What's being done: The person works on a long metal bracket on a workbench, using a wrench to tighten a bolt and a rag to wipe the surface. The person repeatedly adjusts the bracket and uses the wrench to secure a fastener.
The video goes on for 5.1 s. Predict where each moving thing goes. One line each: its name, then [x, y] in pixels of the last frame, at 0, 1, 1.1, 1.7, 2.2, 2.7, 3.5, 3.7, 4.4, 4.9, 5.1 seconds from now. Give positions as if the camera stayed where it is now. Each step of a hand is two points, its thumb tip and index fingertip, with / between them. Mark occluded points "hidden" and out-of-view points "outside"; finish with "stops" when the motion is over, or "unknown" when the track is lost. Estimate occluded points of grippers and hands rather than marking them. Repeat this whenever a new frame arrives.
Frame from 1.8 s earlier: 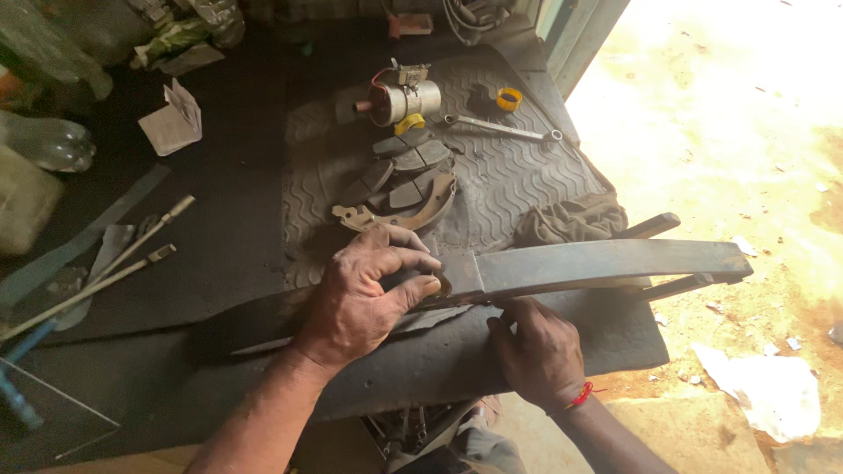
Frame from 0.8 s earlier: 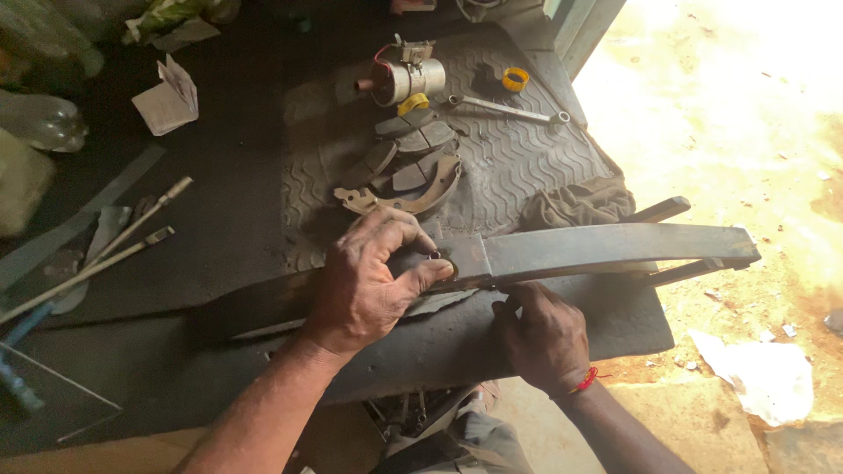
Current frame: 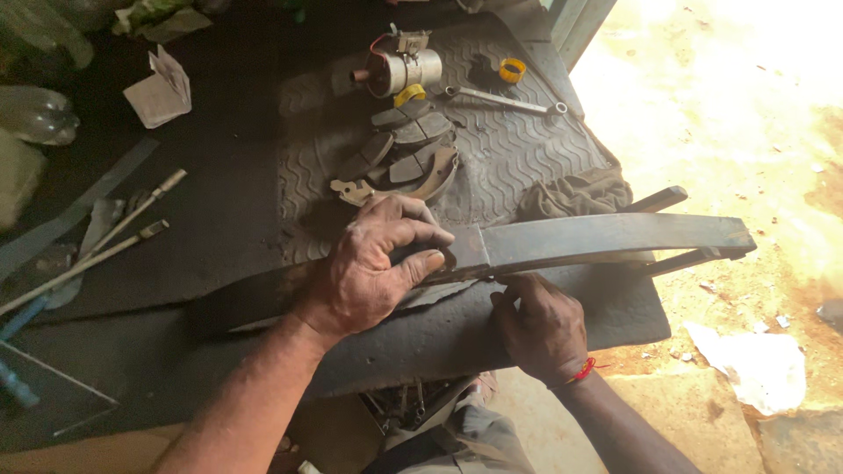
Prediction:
long curved metal bracket (leaf spring): [490, 248] [493, 248] [492, 249] [492, 245] [488, 256] [488, 256] [488, 256] [488, 256] [481, 254] [473, 249] [473, 249]
silver ring wrench: [506, 100] [506, 100] [506, 100] [506, 100] [506, 100] [494, 102] [510, 224] [488, 236] [486, 270] [298, 363] [207, 262]
dirty grey-green rag: [576, 196] [576, 196] [576, 196] [576, 196] [544, 212] [522, 196] stops
small metal nut: [439, 248] [438, 249] [435, 248] [439, 259] [439, 259] [439, 259] [439, 259] [439, 259] [425, 261] [412, 263] [409, 261]
left hand: [447, 264]/[442, 241] [447, 259]/[442, 241] [451, 264]/[433, 239] [438, 240]/[422, 203] [405, 220]/[405, 210] [406, 216]/[389, 203] [416, 232]/[409, 230] [431, 240]/[418, 234] [436, 241]/[417, 230] [275, 173]/[299, 169] [179, 193]/[202, 187]
right hand: [496, 297]/[506, 290] [498, 297]/[507, 287] [497, 296]/[508, 289] [567, 237]/[580, 202] [552, 210]/[546, 202] [514, 117]/[517, 104] [525, 219]/[514, 210] [511, 222]/[497, 218] [525, 279]/[508, 259] [364, 471]/[286, 377] [304, 346]/[230, 267]

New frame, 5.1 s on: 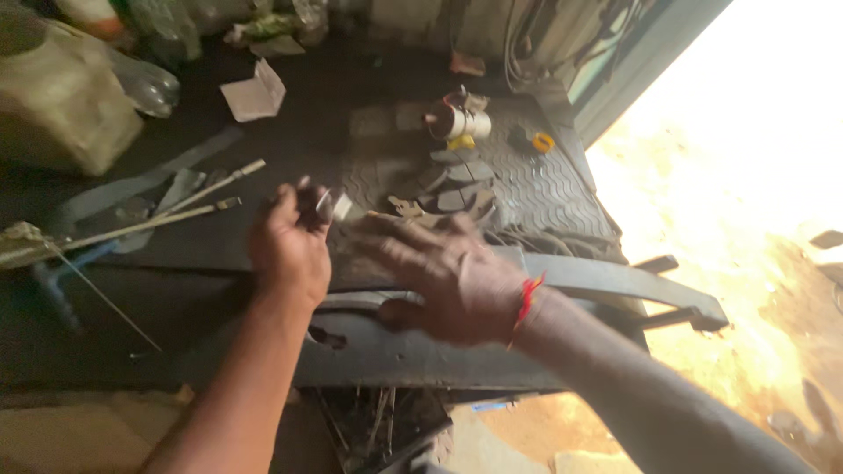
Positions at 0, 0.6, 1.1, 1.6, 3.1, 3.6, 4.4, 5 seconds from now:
long curved metal bracket (leaf spring): [529, 270] [529, 270] [529, 270] [529, 270] [529, 270] [525, 278] [495, 302] [519, 285]
silver ring wrench: [375, 221] [488, 305] [492, 247] [407, 301] [531, 341] [533, 347] [365, 258] [554, 260]
small metal nut: [486, 266] [480, 262] [483, 264] [485, 265] [491, 266] [492, 271] [479, 278] [470, 282]
left hand: [290, 187]/[307, 187] [334, 196]/[338, 192] [336, 200]/[339, 191] [332, 206]/[331, 194] [374, 216]/[374, 207] [446, 301]/[430, 239] [435, 302]/[407, 263] [445, 315]/[410, 267]
right hand: [384, 320]/[350, 242] [486, 362]/[482, 284] [483, 221]/[487, 174] [399, 397]/[374, 291] [549, 341]/[547, 299] [563, 367]/[563, 322] [376, 277]/[349, 207] [579, 261]/[579, 255]

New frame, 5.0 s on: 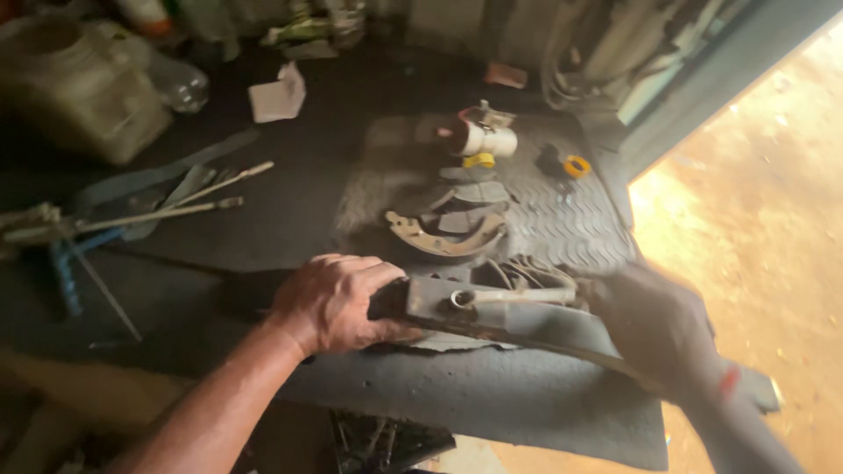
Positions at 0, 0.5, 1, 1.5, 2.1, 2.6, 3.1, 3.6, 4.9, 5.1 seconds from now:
long curved metal bracket (leaf spring): [507, 316] [516, 312] [502, 314] [507, 318] [508, 332] [497, 348] [510, 327] [515, 321] [506, 326] [508, 317]
silver ring wrench: [543, 298] [559, 349] [535, 344] [538, 343] [547, 355] [547, 338] stops
dirty grey-green rag: [529, 275] [529, 275] [529, 275] [529, 275] [529, 275] [557, 260] [496, 266] [493, 270] [556, 291] [546, 286]
left hand: [421, 337]/[398, 278] [430, 370]/[435, 346] [471, 338]/[481, 304] [449, 328]/[463, 306] [418, 372]/[424, 335] [420, 376]/[416, 340] [425, 356]/[424, 329] [437, 348]/[426, 343] [427, 357]/[423, 342] [425, 369]/[427, 347]
right hand: [586, 297]/[588, 290] [564, 351]/[578, 336] [567, 352]/[574, 336] [562, 356]/[571, 338] [577, 418]/[577, 372] [565, 299]/[552, 276] [490, 290]/[477, 274] [485, 293]/[481, 279] [550, 270]/[553, 257] [547, 284]/[549, 269]

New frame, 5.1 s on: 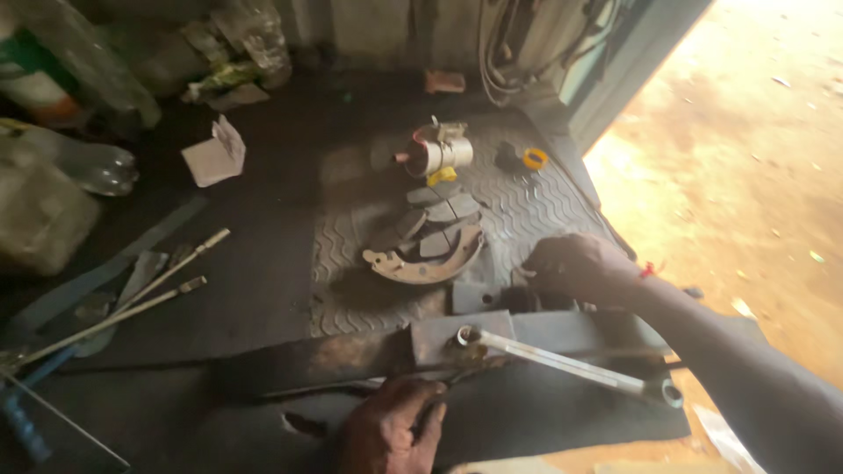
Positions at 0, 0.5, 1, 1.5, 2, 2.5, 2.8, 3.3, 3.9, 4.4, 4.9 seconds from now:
long curved metal bracket (leaf spring): [511, 334] [511, 330] [514, 327] [510, 328] [488, 342] [517, 330] [516, 328] [516, 338] [527, 334] [540, 342] [513, 335]
silver ring wrench: [566, 363] [566, 363] [568, 362] [572, 356] [465, 307] [497, 398] [578, 327] [444, 348] [582, 313] [455, 364] [573, 358]
dirty grey-green rag: [543, 295] [507, 300] [581, 290] stops
small metal plate with a hole: [479, 298] [481, 295] [509, 271] stops
small metal nut: [468, 337] [468, 337] [468, 337] [468, 340] [475, 337] [481, 329] [474, 328] [487, 333] [487, 331] [498, 338] [474, 339]
left hand: [438, 412]/[435, 388] [480, 381]/[468, 317] [487, 352]/[467, 328] [472, 354]/[455, 312] [374, 388]/[362, 317] [382, 373]/[394, 301] [395, 375]/[402, 310] [391, 392]/[394, 329] [397, 382]/[404, 310] [329, 387]/[345, 299] [456, 343]/[470, 310]
right hand: [539, 285]/[537, 268] [496, 313]/[480, 294] [566, 260]/[560, 237] [619, 386]/[626, 349] [407, 236]/[396, 200] outside/[476, 464] [634, 335]/[635, 317] [305, 398]/[306, 372] [615, 313]/[630, 301] [343, 433]/[333, 405] [599, 426]/[592, 409]

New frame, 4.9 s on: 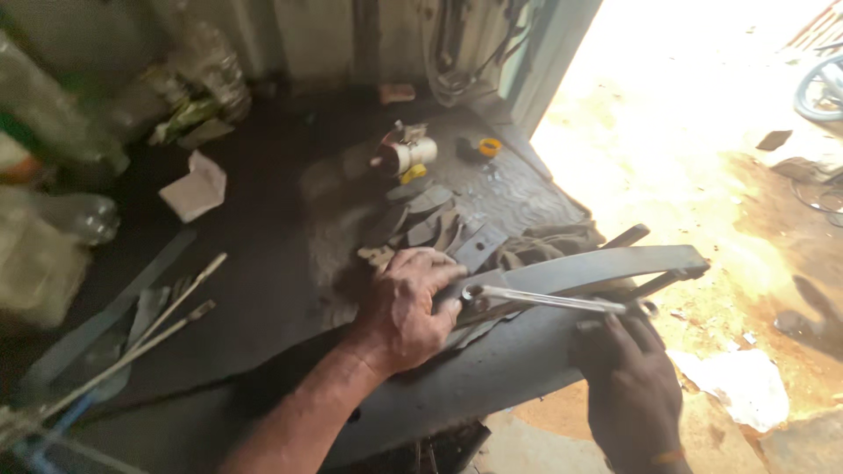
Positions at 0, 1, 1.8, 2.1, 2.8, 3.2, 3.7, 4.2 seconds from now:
long curved metal bracket (leaf spring): [503, 284] [535, 280] [552, 273] [556, 270] [553, 266] [549, 269] [555, 263] [560, 260]
silver ring wrench: [556, 302] [624, 221] [620, 223] [624, 228] stops
small metal nut: [470, 295] [466, 298] [459, 295] [459, 295] [457, 291] [395, 276] [466, 294] hidden
left hand: [455, 302]/[462, 272] [485, 303]/[467, 296] [492, 295]/[464, 287] [493, 292]/[469, 285] [493, 286]/[469, 282] [415, 263]/[426, 258] [480, 287]/[471, 283] [484, 299]/[475, 283]
right hand: [588, 350]/[579, 337] [624, 200]/[608, 203] [618, 205]/[605, 205] [617, 206]/[603, 206] [612, 210]/[597, 209] stops

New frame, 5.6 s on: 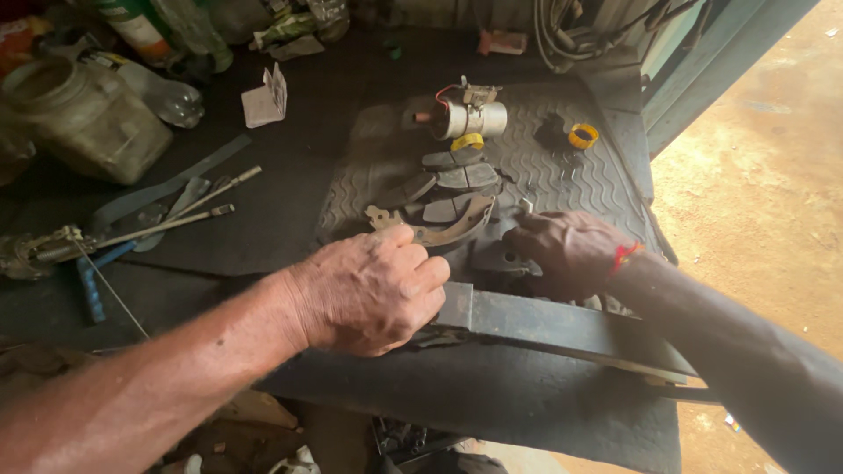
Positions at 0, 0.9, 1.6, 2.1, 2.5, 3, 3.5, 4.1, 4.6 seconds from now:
long curved metal bracket (leaf spring): [474, 311] [474, 311] [474, 311] [467, 314] [455, 312] [455, 312] [464, 318] [451, 315] [452, 317]
silver ring wrench: [529, 211] [568, 253] stops
small metal plate with a hole: [507, 255] [540, 213] [432, 301] [430, 304] [430, 304] [430, 304] [419, 304] stops
small metal nut: hidden hidden [299, 285] [376, 297] [389, 296] [405, 295] stops
left hand: [415, 312]/[400, 303] [403, 303]/[394, 295] [284, 292]/[288, 273] [365, 306]/[364, 293] [394, 310]/[412, 291] [394, 302]/[402, 287] [391, 335]/[401, 270] [385, 337]/[393, 276] [388, 337]/[393, 276]
right hand: [528, 283]/[510, 243] [569, 232]/[563, 206] [424, 331]/[417, 270] [567, 396]/[607, 366] [555, 422]/[597, 389] [523, 417]/[559, 377] [452, 360]/[477, 295] [418, 338]/[442, 271] [417, 339]/[443, 278]

